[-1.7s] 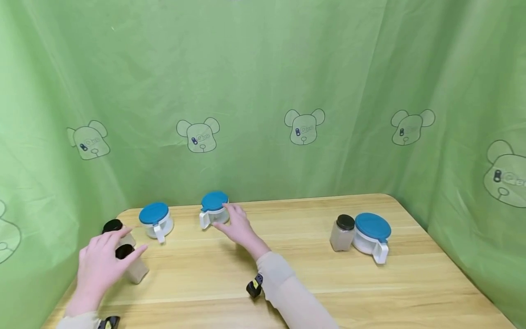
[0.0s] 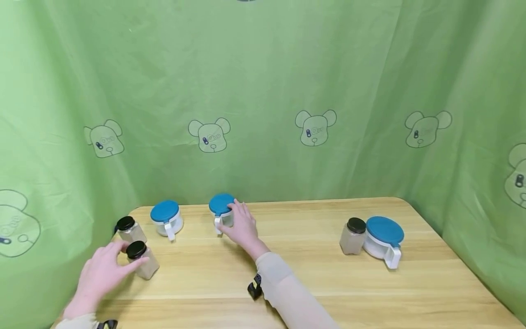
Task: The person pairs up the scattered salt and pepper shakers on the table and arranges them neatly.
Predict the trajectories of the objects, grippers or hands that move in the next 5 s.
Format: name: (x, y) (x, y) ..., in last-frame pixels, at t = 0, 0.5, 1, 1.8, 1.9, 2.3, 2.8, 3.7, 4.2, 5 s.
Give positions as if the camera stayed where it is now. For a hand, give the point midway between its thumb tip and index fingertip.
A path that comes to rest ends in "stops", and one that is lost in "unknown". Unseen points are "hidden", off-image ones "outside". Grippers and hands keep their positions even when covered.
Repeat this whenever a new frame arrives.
glass shaker with black lid: (143, 260) (143, 260) (143, 260) (143, 260) (143, 260) (141, 257) (141, 256) (143, 254) (149, 248) (162, 241)
left hand: (156, 252) (156, 252) (156, 250) (156, 250) (156, 250) (156, 250) (157, 250) (159, 248) (166, 237) (180, 230)

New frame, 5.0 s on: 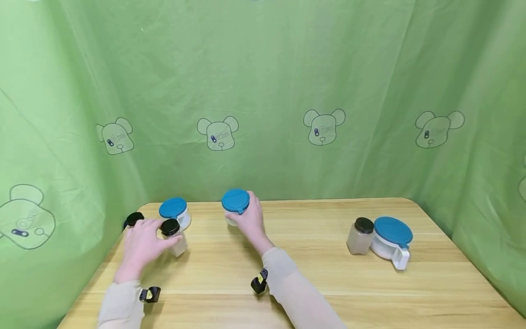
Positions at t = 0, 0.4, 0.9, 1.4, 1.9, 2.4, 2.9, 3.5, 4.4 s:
glass shaker with black lid: (174, 238) (182, 234) (191, 230) (202, 225) (211, 223) (219, 222) (228, 221) (242, 220) (263, 221)
white seasoning pot with blue lid: (236, 207) (240, 208) (248, 208) (255, 207) (262, 209) (269, 212) (278, 214) (290, 215) (305, 224)
left hand: (189, 227) (195, 224) (204, 219) (215, 218) (225, 215) (232, 215) (242, 215) (256, 214) (276, 214)
right hand: (249, 201) (252, 203) (260, 203) (266, 203) (274, 205) (281, 208) (291, 210) (303, 211) (319, 220)

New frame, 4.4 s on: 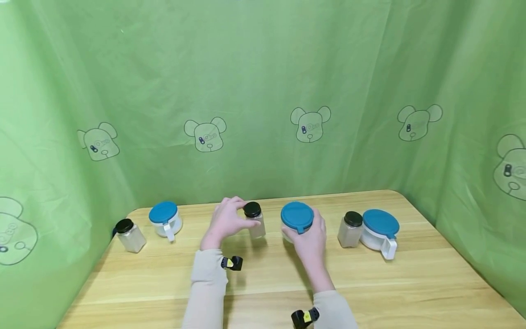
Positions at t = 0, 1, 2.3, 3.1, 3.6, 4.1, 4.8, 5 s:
glass shaker with black lid: (255, 220) (267, 225) (273, 230) stops
white seasoning pot with blue lid: (297, 221) (301, 226) (301, 230) stops
left hand: (268, 213) (278, 217) (286, 223) stops
right hand: (310, 217) (314, 222) (314, 226) stops

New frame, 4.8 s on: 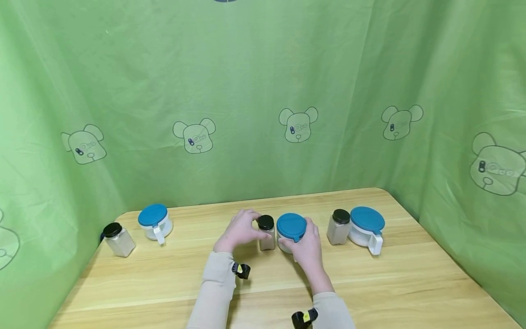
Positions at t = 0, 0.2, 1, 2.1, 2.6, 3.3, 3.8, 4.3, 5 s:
left hand: (279, 224) (279, 225) (282, 227) (266, 210) (249, 205) (229, 203) (212, 213) (195, 216) (174, 216)
right hand: (305, 227) (306, 227) (305, 223) (306, 210) (293, 210) (275, 215) (261, 222) (246, 233) (226, 245)

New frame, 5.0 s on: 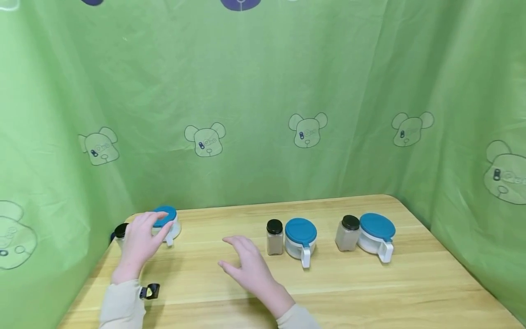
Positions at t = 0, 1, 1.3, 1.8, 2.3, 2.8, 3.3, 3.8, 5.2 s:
left hand: (184, 218) (149, 221) (144, 223) (140, 226) (141, 228) stops
right hand: (235, 248) (204, 247) (200, 242) (194, 241) (190, 238) (190, 233) (183, 228) (181, 226) (184, 220)

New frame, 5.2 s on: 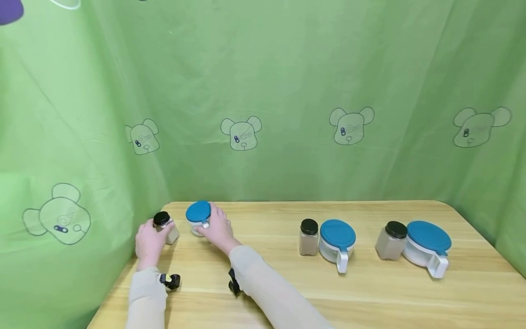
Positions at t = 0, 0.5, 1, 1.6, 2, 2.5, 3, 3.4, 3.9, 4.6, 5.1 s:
glass shaker with black lid: (167, 228) (166, 228) (167, 228) (166, 228) (167, 227) (170, 225) (173, 223) (176, 222) (181, 221) (191, 221) (199, 223)
white seasoning pot with blue lid: (199, 218) (199, 217) (199, 218) (200, 219) (201, 218) (204, 217) (207, 217) (210, 218) (216, 218) (228, 218) (234, 219)
left hand: (178, 220) (178, 220) (177, 220) (177, 221) (179, 218) (182, 216) (184, 214) (187, 213) (193, 213) (204, 215) (210, 217)
right hand: (217, 213) (216, 211) (214, 213) (215, 214) (216, 213) (220, 210) (223, 210) (224, 214) (230, 213) (242, 213) (249, 214)

